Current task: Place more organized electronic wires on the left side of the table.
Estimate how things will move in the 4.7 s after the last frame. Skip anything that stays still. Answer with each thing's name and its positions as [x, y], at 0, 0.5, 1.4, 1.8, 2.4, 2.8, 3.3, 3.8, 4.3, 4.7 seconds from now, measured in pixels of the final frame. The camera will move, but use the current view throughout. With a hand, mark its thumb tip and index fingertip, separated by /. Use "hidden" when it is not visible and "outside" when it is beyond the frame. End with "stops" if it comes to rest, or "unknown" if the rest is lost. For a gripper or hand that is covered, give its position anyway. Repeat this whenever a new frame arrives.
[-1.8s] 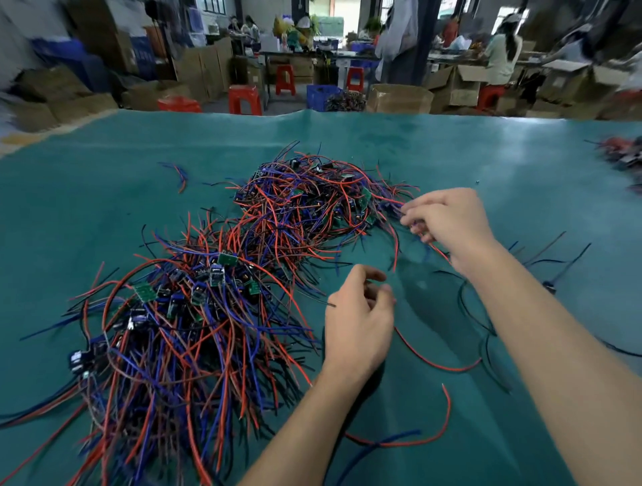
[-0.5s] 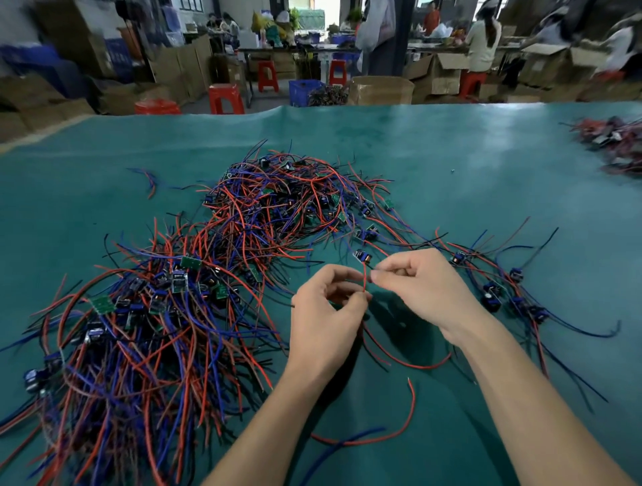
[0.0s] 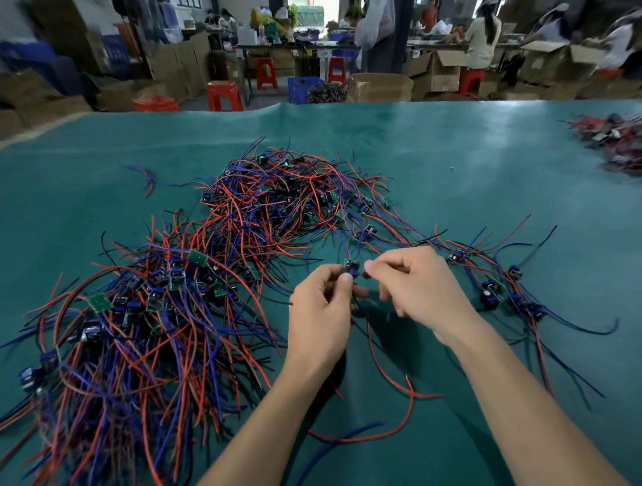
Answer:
small circuit board with colored wires: [352, 268] [365, 270] [357, 264] [441, 186] hidden hidden hidden hidden hidden hidden
small circuit board with colored wires: [369, 231] [369, 231] [369, 231] [369, 231] [369, 231] [353, 247] [307, 267] [346, 262] [373, 274] [338, 261]
left hand: [343, 273]/[356, 276] [356, 273]/[362, 293] [346, 269]/[351, 292] [364, 277]/[364, 300] [360, 277]/[357, 294] [354, 275]/[354, 280] [341, 267]/[349, 284] [356, 273]/[356, 300] [364, 280]/[368, 306] [349, 268]/[360, 296]
right hand: [367, 260]/[367, 279] [362, 253]/[365, 256] [363, 257]/[360, 262] [436, 193]/[439, 183] [289, 191]/[290, 184] [372, 231]/[361, 222] [359, 246]/[356, 233] [356, 251]/[348, 251] [428, 210]/[430, 215] [490, 204]/[482, 216]

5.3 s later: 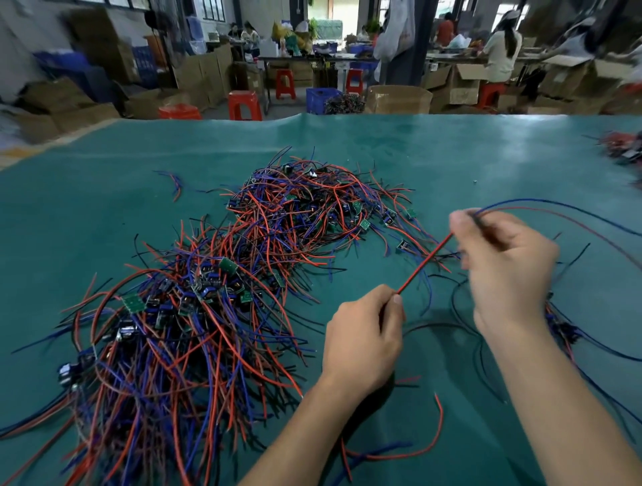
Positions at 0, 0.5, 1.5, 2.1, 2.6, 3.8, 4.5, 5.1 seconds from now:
small circuit board with colored wires: [467, 219] [246, 195] hidden hidden hidden hidden hidden hidden
small circuit board with colored wires: [402, 246] [401, 244] [398, 238] [364, 275] [360, 273] [424, 275] [581, 236] hidden
left hand: [399, 296]/[392, 315] [383, 295]/[377, 322] [380, 282]/[381, 287] [366, 281]/[365, 270] [358, 273]/[365, 276] [391, 298]/[401, 308] [381, 295]/[389, 308] [380, 298]/[387, 299]
right hand: [461, 212]/[458, 219] [230, 136]/[263, 187] [401, 239]/[404, 239] [383, 293]/[381, 298] [381, 285]/[387, 303] [486, 230]/[487, 236] [563, 147]/[560, 156] [410, 250]/[420, 254]

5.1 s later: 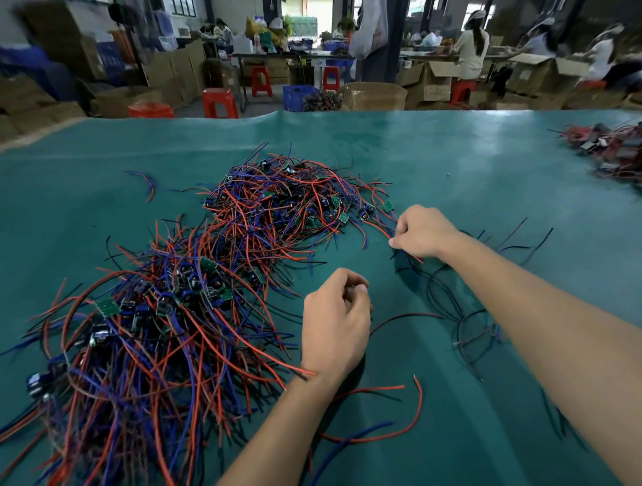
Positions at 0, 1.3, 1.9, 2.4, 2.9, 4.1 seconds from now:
small circuit board with colored wires: [367, 212] [381, 226] [347, 260] [366, 267] [373, 275] [367, 269]
left hand: [360, 288]/[367, 288] [316, 283]/[319, 274] [328, 257]/[349, 278] [360, 282]/[367, 299] [370, 285]/[368, 281] [354, 281]/[360, 293]
right hand: [389, 242]/[399, 245] [425, 236]/[420, 234] [373, 288]/[378, 283] [373, 245]/[368, 271] [364, 261]/[367, 264] [372, 254]/[373, 269]

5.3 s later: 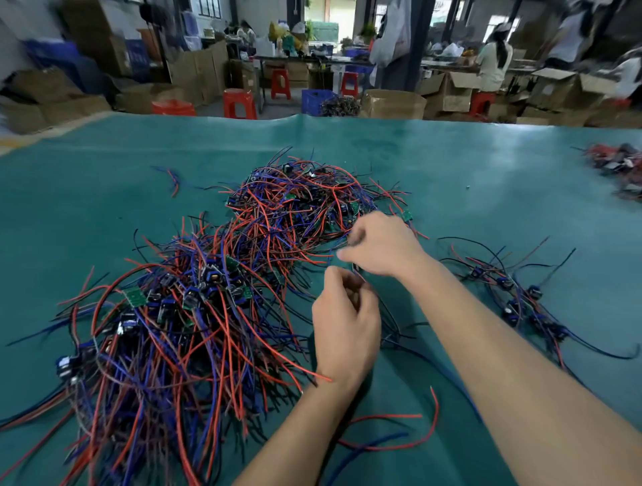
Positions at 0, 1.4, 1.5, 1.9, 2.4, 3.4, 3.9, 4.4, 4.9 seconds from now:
small circuit board with colored wires: [353, 263] [385, 275] [393, 279] [375, 270] [469, 223] hidden hidden hidden hidden
small circuit board with colored wires: [406, 216] [406, 216] [406, 216] [406, 216] [406, 216] [409, 217] [354, 261] [376, 270] [385, 271]
left hand: [364, 283]/[361, 288] [376, 286]/[385, 302] [381, 290]/[387, 306] [365, 283]/[371, 295] [393, 293]/[394, 301] [376, 298]/[386, 300] [349, 269]/[365, 294] [373, 287]/[382, 298] [382, 284]/[387, 299]
right hand: [337, 256]/[351, 251] [403, 251]/[405, 258] [443, 234]/[443, 238] [480, 233]/[466, 246] [468, 212]/[461, 234] [421, 239]/[409, 233] [363, 296]/[350, 297] [389, 272]/[382, 277] [379, 271]/[391, 276]

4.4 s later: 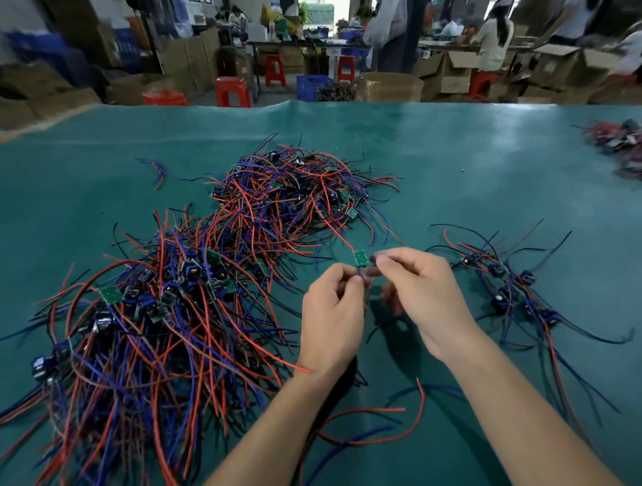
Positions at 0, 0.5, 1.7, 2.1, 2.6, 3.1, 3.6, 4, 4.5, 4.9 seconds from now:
small circuit board with colored wires: [361, 259] [367, 259] [354, 252] [425, 226] [237, 167] hidden hidden hidden hidden hidden
small circuit board with colored wires: [352, 213] [352, 213] [352, 213] [352, 213] [348, 212] [345, 211] [393, 203] [369, 272] [373, 268] [387, 273]
left hand: [359, 276]/[368, 287] [369, 272]/[374, 287] [348, 266]/[357, 285] [382, 282]/[379, 301] [366, 299]/[357, 319] [376, 283]/[372, 303] [364, 283]/[371, 285] [363, 255]/[381, 292] [368, 282]/[380, 285] [378, 286]/[384, 298]
right hand: [377, 260]/[369, 265] [365, 259]/[378, 264] [414, 241]/[410, 250] [411, 230]/[406, 241] [201, 161]/[247, 213] [350, 222]/[338, 208] [390, 207]/[394, 195] [379, 277]/[374, 271] [379, 260]/[389, 244] [463, 230]/[467, 227]

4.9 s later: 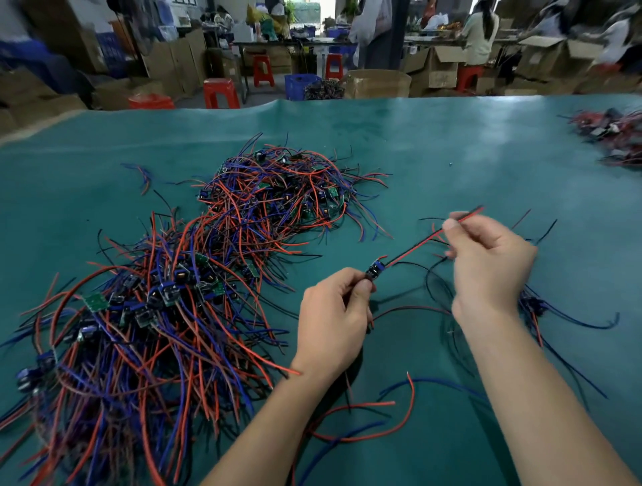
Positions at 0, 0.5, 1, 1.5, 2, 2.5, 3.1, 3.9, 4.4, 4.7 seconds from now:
small circuit board with colored wires: [375, 270] [355, 257] [534, 201] [122, 287] [111, 316] stops
small circuit board with colored wires: hidden hidden hidden hidden [320, 222] [352, 228] [339, 253] [367, 265] [376, 275] [351, 268]
left hand: [366, 283]/[373, 294] [348, 268]/[357, 283] [381, 291]/[381, 299] [357, 299]/[356, 299] [359, 285]/[361, 273] [349, 277]/[354, 269] [343, 271]/[348, 269] [354, 268]/[359, 285] [358, 276]/[359, 294] [341, 270]/[349, 283]
right hand: [449, 223]/[453, 220] [361, 247]/[359, 263] [559, 187]/[536, 205] [161, 198]/[193, 210] [309, 236]/[314, 233] [367, 220]/[369, 221] [370, 255]/[361, 282] [364, 252]/[363, 260] [479, 212]/[468, 225] [355, 249]/[360, 274]

